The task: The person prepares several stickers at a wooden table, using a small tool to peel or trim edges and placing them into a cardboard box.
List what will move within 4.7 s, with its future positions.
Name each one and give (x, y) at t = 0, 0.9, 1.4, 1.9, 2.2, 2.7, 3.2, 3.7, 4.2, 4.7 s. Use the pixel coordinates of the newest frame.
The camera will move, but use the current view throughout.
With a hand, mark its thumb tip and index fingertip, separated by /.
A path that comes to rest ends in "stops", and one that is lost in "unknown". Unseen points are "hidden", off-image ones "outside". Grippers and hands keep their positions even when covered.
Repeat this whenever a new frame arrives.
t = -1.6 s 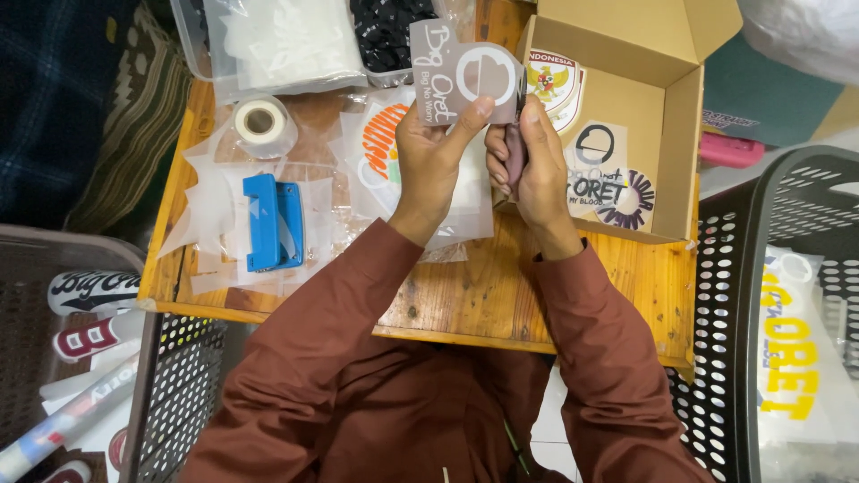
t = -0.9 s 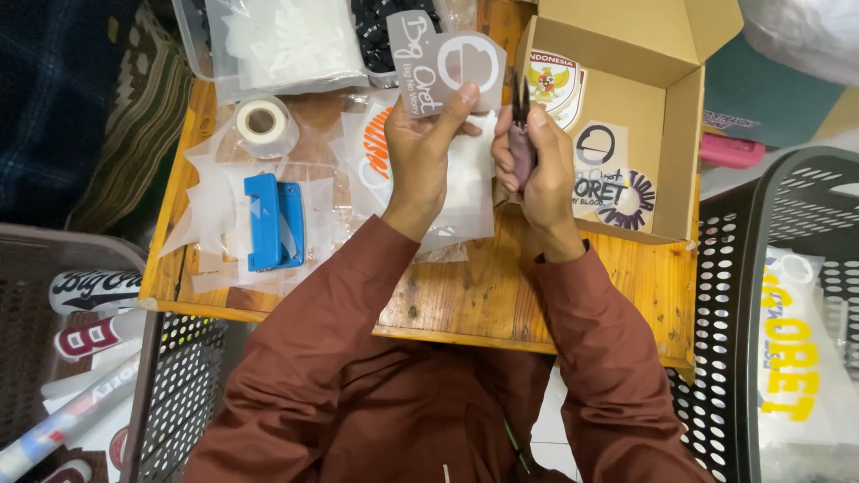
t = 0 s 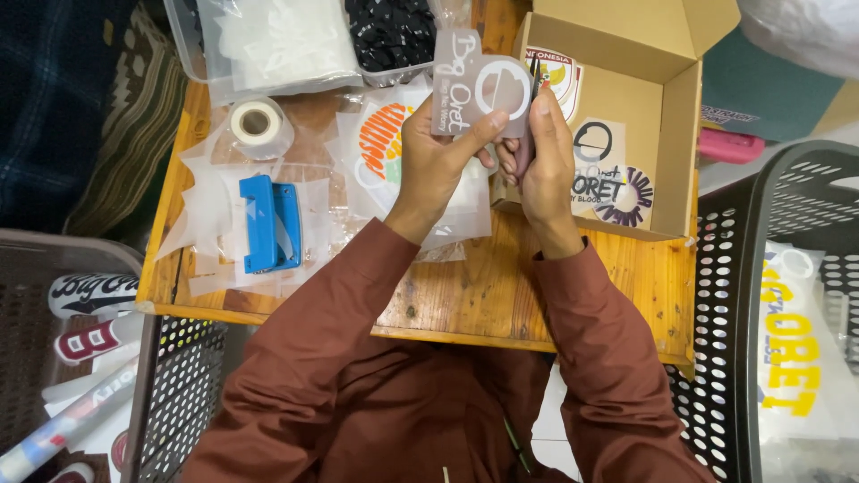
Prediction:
translucent Big Oret sticker with white ring logo: (482, 89) (484, 87) (461, 74) (462, 80) (453, 79) (456, 80) (458, 81) (458, 83) (458, 85) (476, 60)
thread snips with mauve handle and black blades: (530, 113) (532, 112) (523, 108) (308, 196) (293, 209) (303, 195) (312, 183) (302, 182) (298, 184) (395, 121)
left hand: (503, 118)/(491, 108) (504, 121)/(494, 105) (479, 99)/(471, 88) (479, 101)/(468, 101) (469, 102)/(463, 103) (471, 104)/(465, 105) (473, 107)/(466, 111) (471, 103)/(465, 108) (469, 112)/(463, 115) (482, 104)/(474, 86)
right hand: (539, 100)/(509, 115) (541, 101)/(511, 115) (536, 100)/(508, 116) (315, 200)/(339, 195) (308, 215)/(315, 200) (341, 210)/(331, 186) (320, 199)/(325, 184) (294, 201)/(303, 187) (289, 250)/(277, 171) (341, 127)/(345, 114)

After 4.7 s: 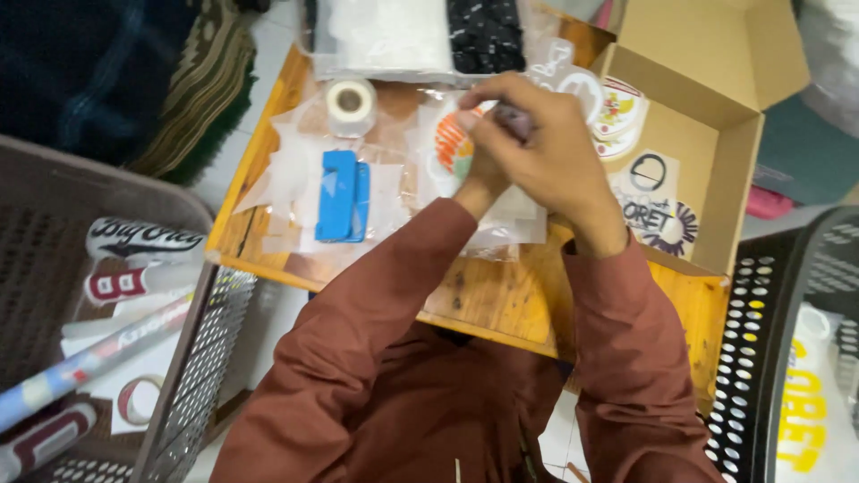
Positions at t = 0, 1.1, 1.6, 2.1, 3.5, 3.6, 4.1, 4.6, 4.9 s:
translucent Big Oret sticker with white ring logo: (568, 78) (579, 95) (587, 90) (584, 119) stops
thread snips with mauve handle and black blades: (511, 119) (656, 120) (657, 123) (674, 127) (613, 133) stops
left hand: (566, 120)/(557, 102) (569, 106)/(570, 90) (570, 108)/(554, 121) (575, 115)/(569, 86) (577, 112)/(569, 100) stops
right hand: (462, 117)/(464, 106) (619, 113)/(616, 125) (613, 117)/(618, 119) (628, 121)/(626, 119) (622, 116)/(589, 121) (622, 116)/(588, 121) (623, 115)/(592, 128) stops

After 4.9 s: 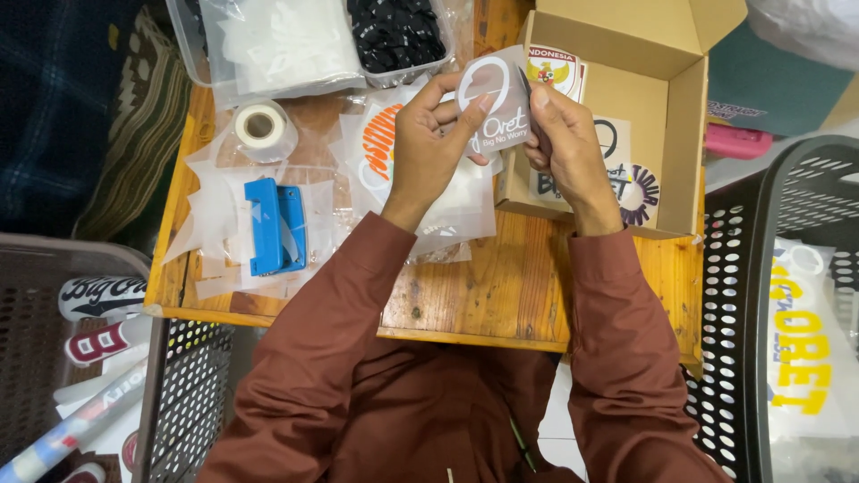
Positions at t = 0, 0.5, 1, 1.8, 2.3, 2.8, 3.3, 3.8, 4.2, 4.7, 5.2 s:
translucent Big Oret sticker with white ring logo: (493, 101) (495, 101) (500, 107) (505, 115) (506, 121) (510, 127) (511, 133) (514, 139) (515, 146) (515, 151) (515, 157)
thread snips with mauve handle and black blades: (533, 111) (534, 109) (532, 97) (533, 93) (534, 95) (536, 97) (537, 101) (538, 105) (541, 110) (541, 114) (538, 118)
left hand: (489, 103)/(483, 85) (490, 107)/(489, 85) (494, 110)/(494, 86) (499, 114)/(503, 95) (502, 118)/(507, 101) (507, 126)/(512, 106) (509, 129)/(516, 111) (512, 134)/(518, 114) (514, 141)/(522, 123) (516, 147)/(524, 129) (517, 152)/(525, 135)
right hand: (536, 94)/(514, 116) (537, 94)/(533, 131) (538, 95)/(536, 133) (539, 97)/(547, 141) (542, 100)/(551, 143) (546, 103)/(554, 144) (547, 106)/(555, 146) (549, 108)/(563, 148) (549, 112)/(568, 150) (550, 118)/(577, 154) (549, 120)/(565, 158)

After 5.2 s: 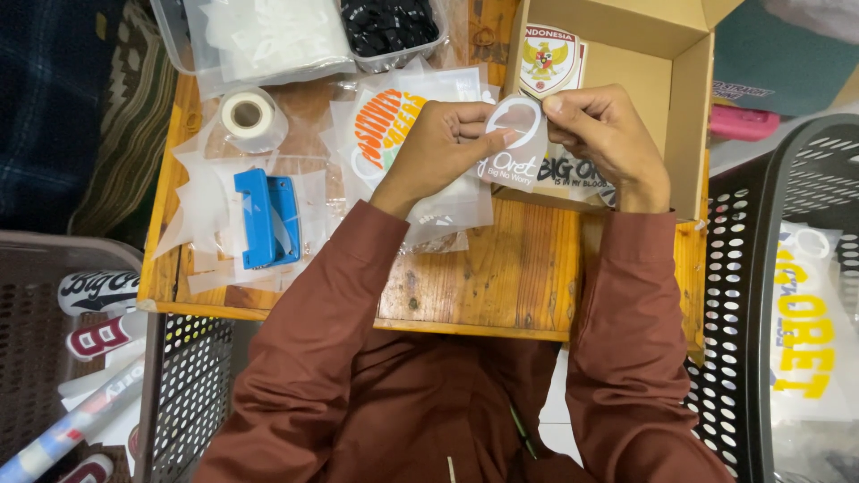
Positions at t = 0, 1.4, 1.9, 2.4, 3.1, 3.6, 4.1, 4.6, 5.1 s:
translucent Big Oret sticker with white ring logo: (513, 142) (503, 153) (491, 155) (490, 145) (516, 129) (508, 112) (512, 146) (482, 92) (454, 76)
thread snips with mauve handle and black blades: (537, 101) hidden hidden hidden (301, 197) (334, 154) (574, 87) (575, 93) (522, 108)
left hand: (514, 137)/(523, 118) (499, 138)/(506, 126) (498, 143)/(489, 146) (494, 137)/(499, 127) (511, 120)/(518, 99) (525, 102)/(522, 81) (514, 137)/(520, 121) (498, 104)/(485, 83) (476, 84)/(460, 84)

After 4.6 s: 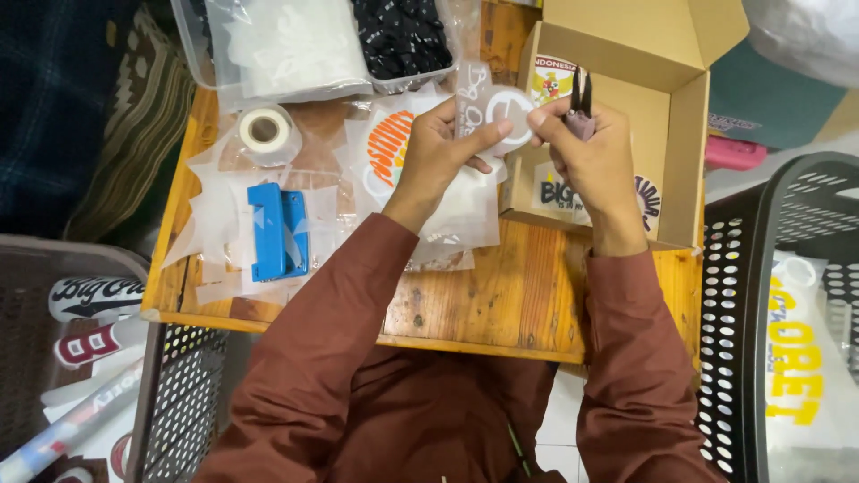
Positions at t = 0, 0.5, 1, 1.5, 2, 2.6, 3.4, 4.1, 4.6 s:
translucent Big Oret sticker with white ring logo: (491, 111) (467, 95) (471, 101) (477, 104) stops
thread snips with mauve handle and black blades: (580, 115) (531, 128) (525, 130) (527, 130) (529, 132) stops
left hand: (507, 123)/(494, 103) (488, 104)/(472, 102) (495, 110)/(477, 110) (499, 114)/(484, 104) stops
right hand: (532, 113)/(537, 121) (544, 109)/(515, 108) (537, 111)/(511, 119) (537, 111)/(513, 120) (540, 112)/(516, 121) (539, 114)/(518, 120) (538, 115)/(521, 121) (539, 115)/(528, 126) (544, 115)/(531, 123)

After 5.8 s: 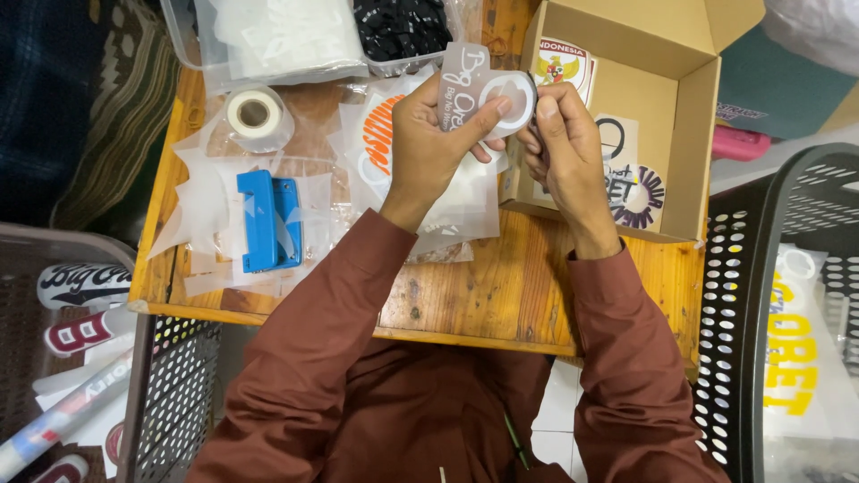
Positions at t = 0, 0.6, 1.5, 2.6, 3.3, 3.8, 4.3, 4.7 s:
translucent Big Oret sticker with white ring logo: (485, 94) (484, 93) (483, 92) (478, 89) (504, 83) (502, 82) (521, 102) (515, 102)
thread snips with mauve handle and black blades: (537, 125) (537, 122) (540, 121) (548, 94) (577, 102) (580, 100) (601, 94) (611, 87)
left hand: (505, 106)/(492, 91) (505, 106)/(491, 92) (505, 106)/(490, 98) (503, 102)/(486, 95) (465, 75)/(474, 60) (464, 74)/(474, 63) (508, 122)/(488, 91) (514, 136)/(504, 93)
right hand: (544, 102)/(531, 115) (546, 103)/(529, 112) (547, 102)/(534, 109) (542, 102)/(529, 108) (547, 95)/(556, 106) (548, 94)/(555, 110) (565, 85)/(572, 98) (584, 76)/(571, 93)

